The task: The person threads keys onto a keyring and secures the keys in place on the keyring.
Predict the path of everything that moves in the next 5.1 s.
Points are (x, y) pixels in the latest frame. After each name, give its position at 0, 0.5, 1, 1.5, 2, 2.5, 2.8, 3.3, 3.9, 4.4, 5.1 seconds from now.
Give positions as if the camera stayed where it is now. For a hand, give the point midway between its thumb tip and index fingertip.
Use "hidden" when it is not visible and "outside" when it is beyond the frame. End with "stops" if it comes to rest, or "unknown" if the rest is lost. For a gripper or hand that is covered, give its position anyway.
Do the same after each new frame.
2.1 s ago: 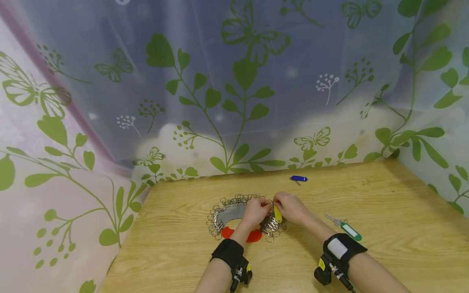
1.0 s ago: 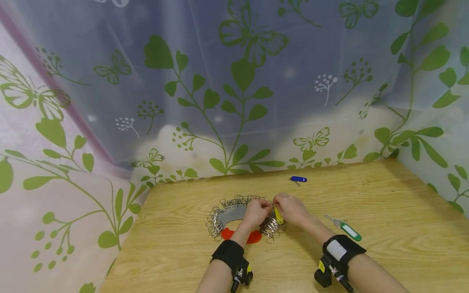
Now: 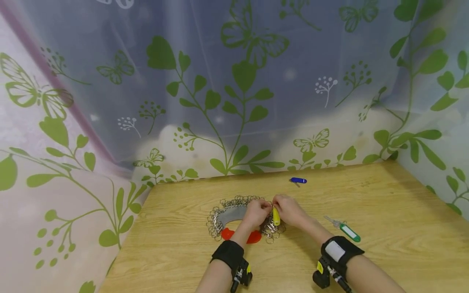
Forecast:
key with yellow tag: (276, 216) (276, 216) (277, 215) (276, 215) (277, 214) (278, 215) (278, 215) (279, 214) (283, 206) (278, 212) (278, 212)
right hand: (272, 203) (270, 204) (271, 202) (270, 202) (272, 201) (272, 202) (272, 203) (272, 203) (282, 196) (291, 190) (289, 186)

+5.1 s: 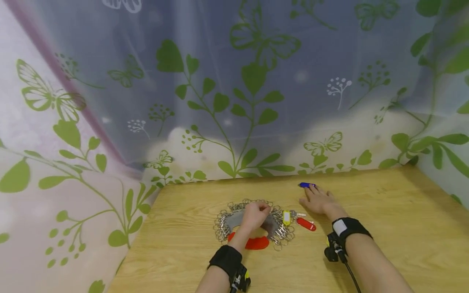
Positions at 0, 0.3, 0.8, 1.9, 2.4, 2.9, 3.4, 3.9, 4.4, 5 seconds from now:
key with blue tag: (306, 186) (306, 194) hidden (297, 207) (299, 206) (300, 206) (301, 207) (297, 208) (293, 208) (296, 214)
right hand: (299, 190) (301, 193) (301, 200) (294, 195) (296, 195) (297, 195) (298, 196) (293, 196) (288, 196) (285, 203)

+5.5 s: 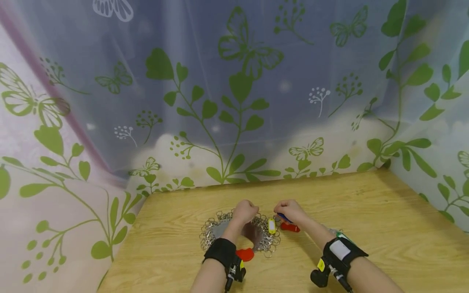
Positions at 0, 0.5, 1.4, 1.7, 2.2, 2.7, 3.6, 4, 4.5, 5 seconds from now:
key with blue tag: (284, 217) (280, 219) (280, 221) (278, 220) (271, 219) (268, 222) stops
right hand: (273, 207) (270, 210) (269, 209) (268, 208) (263, 207) (260, 208) stops

